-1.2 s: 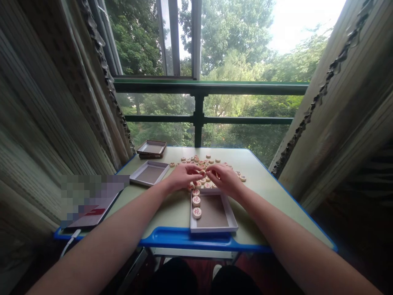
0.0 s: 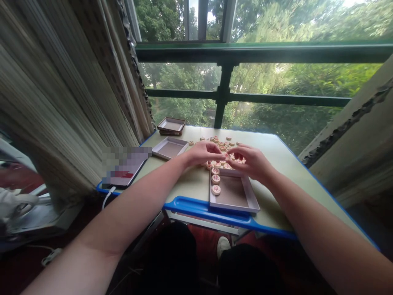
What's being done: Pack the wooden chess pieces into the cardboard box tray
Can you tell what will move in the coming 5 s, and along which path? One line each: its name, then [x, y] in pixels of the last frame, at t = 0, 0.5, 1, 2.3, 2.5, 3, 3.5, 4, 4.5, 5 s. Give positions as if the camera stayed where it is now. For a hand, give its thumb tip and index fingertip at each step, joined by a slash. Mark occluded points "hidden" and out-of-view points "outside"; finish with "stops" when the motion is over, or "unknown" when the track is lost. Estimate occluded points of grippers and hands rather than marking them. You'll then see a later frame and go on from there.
round wooden chess piece: [226, 157] [217, 188] [218, 187] [214, 187] stops
left hand: [225, 159]/[221, 157] [215, 161]/[212, 162] [214, 161]/[212, 163] [212, 151]/[211, 156] [212, 149]/[209, 155] [196, 144]/[205, 145] [208, 155]/[208, 155] [203, 153]/[211, 152] [209, 157]/[212, 151] [207, 156]/[210, 154]
right hand: [227, 161]/[227, 157] [220, 191]/[215, 185] [220, 189]/[217, 186] [231, 173]/[232, 174] [228, 174]/[232, 177] [233, 163]/[237, 170] [235, 163]/[235, 168] [236, 160]/[239, 167] [237, 161]/[234, 163] [233, 164]/[228, 166]

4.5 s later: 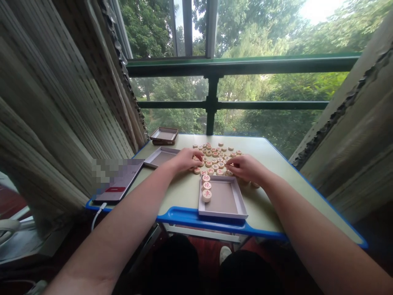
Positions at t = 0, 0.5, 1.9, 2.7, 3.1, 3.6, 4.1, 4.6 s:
left hand: [202, 163]/[205, 156] [201, 162]/[203, 160] [203, 161]/[206, 161] [201, 158]/[206, 158] [197, 158]/[205, 157] [188, 149]/[198, 146] [189, 154]/[197, 152] [198, 156]/[200, 154]
right hand: [229, 165]/[226, 167] [226, 168]/[221, 171] [223, 167]/[223, 168] [221, 179]/[220, 174] [221, 179]/[222, 179] [219, 178]/[219, 178] [219, 175]/[219, 175] [219, 174]/[219, 175]

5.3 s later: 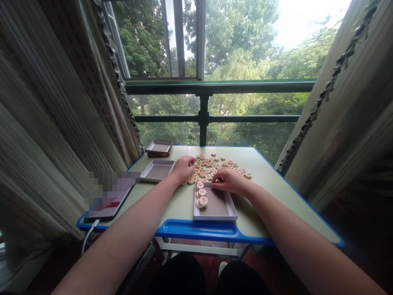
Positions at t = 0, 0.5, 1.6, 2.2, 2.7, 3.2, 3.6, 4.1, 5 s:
round wooden chess piece: [193, 162] [211, 168] [213, 207] [205, 212] [205, 212] [199, 211] stops
left hand: [196, 165]/[197, 161] [211, 170]/[210, 166] [204, 177]/[196, 183] [205, 178]/[197, 183] [205, 178]/[193, 183] stops
right hand: [211, 185]/[213, 183] [212, 174]/[211, 168] [216, 207]/[215, 203] [209, 211]/[211, 208] [211, 211]/[216, 209] [204, 208]/[213, 206] [205, 201]/[214, 201] [207, 192]/[206, 191] [206, 191]/[205, 193]

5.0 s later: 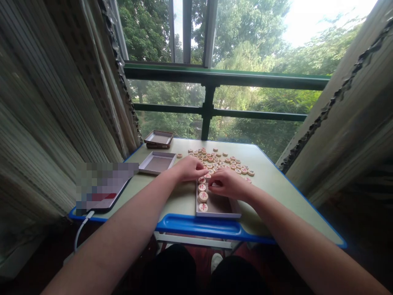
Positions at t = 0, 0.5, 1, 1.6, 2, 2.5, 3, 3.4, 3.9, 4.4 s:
round wooden chess piece: hidden hidden hidden hidden hidden hidden hidden hidden [198, 164] [207, 164]
left hand: [207, 172]/[196, 176] [206, 172]/[198, 177] [205, 170]/[196, 175] [205, 170]/[197, 175] [204, 170]/[198, 175] [200, 169]/[202, 167] [196, 170]/[198, 169] [199, 169]/[198, 167] [199, 171]/[199, 167] [207, 166]/[205, 164]
right hand: [209, 186]/[208, 188] [208, 184]/[206, 184] [207, 182]/[205, 184] [209, 198]/[207, 200] [212, 192]/[209, 194] [214, 180]/[213, 181] [212, 177]/[212, 179] [212, 177]/[213, 178] [212, 177]/[212, 179] [213, 172]/[212, 170]

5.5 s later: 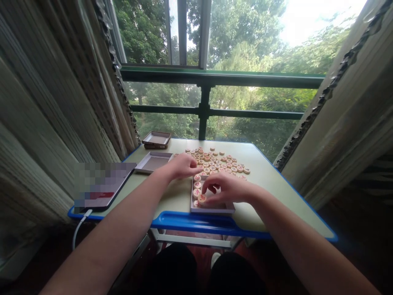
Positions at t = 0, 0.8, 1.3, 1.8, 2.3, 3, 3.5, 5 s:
round wooden chess piece: [202, 198] [198, 202] stops
round wooden chess piece: hidden hidden hidden hidden hidden hidden [195, 162] [208, 164]
left hand: [202, 169]/[189, 174] [200, 169]/[190, 173] [199, 170]/[191, 174] [197, 169]/[189, 173] [194, 166]/[194, 169] [186, 173]/[195, 171] [196, 167]/[199, 158] [207, 166]/[206, 161]
right hand: [205, 203]/[204, 196] [204, 205]/[201, 199] [204, 203]/[204, 201] [202, 204]/[203, 201] [207, 181]/[211, 184] [209, 177]/[207, 179] [210, 179]/[208, 180] [209, 179]/[210, 175]

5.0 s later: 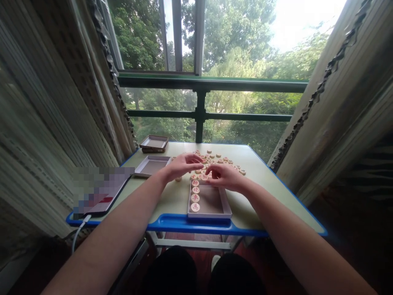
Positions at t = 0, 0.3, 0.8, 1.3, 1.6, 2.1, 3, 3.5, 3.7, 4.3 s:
round wooden chess piece: [204, 166] [204, 189] [202, 189] [203, 187] stops
left hand: [203, 168]/[203, 164] [196, 172]/[189, 178] [197, 174]/[189, 181] [197, 176]/[191, 182] [197, 176]/[191, 182] [195, 176]/[191, 181] [194, 174]/[199, 174] [191, 176]/[198, 174] [189, 176]/[198, 176] [187, 170]/[196, 171]
right hand: [205, 181]/[206, 177] [205, 190]/[208, 188] [206, 189]/[207, 186] [206, 188]/[206, 187] [205, 187]/[205, 187] [208, 188]/[204, 187] [215, 169]/[210, 168] [216, 168]/[212, 168] [216, 168]/[212, 169] [212, 175]/[210, 175]

